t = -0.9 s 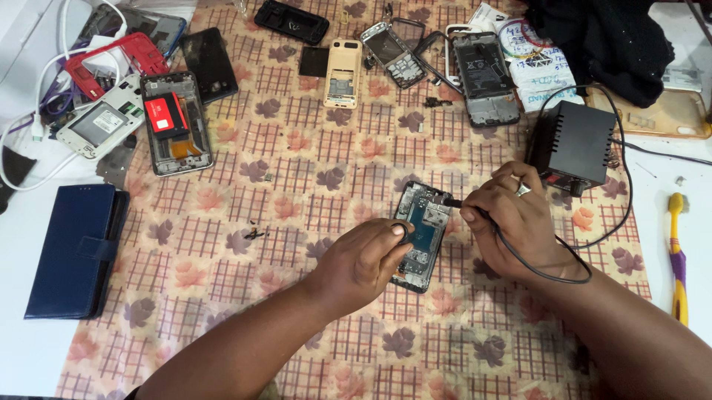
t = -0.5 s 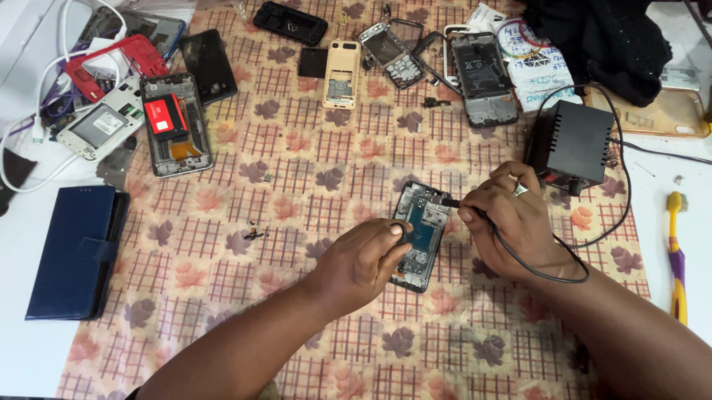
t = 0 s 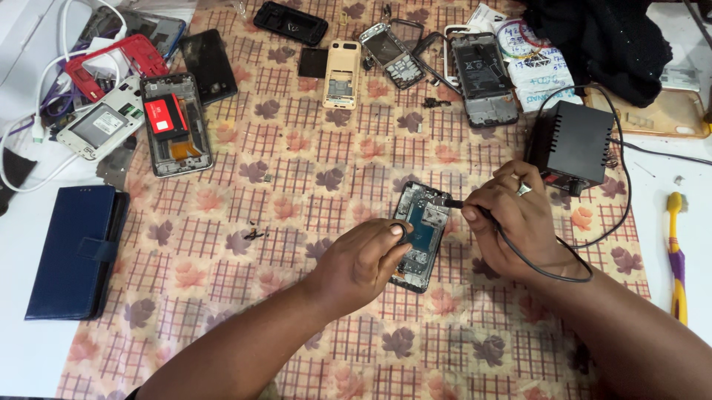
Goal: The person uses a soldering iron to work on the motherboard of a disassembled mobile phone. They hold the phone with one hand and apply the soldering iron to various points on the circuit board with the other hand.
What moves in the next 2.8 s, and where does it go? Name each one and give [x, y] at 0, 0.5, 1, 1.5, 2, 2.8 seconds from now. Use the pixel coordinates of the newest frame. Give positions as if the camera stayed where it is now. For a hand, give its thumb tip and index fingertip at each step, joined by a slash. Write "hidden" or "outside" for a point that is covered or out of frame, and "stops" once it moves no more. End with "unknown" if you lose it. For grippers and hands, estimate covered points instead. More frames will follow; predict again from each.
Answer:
black corded soldering iron: [456, 204] [457, 204] [457, 204] [454, 205] [453, 206] [479, 184]
right hand: [466, 204]/[473, 203] [467, 203]/[472, 202] [466, 204]/[473, 202] [464, 208]/[469, 206] [466, 207]/[470, 205] [495, 167]/[495, 171]

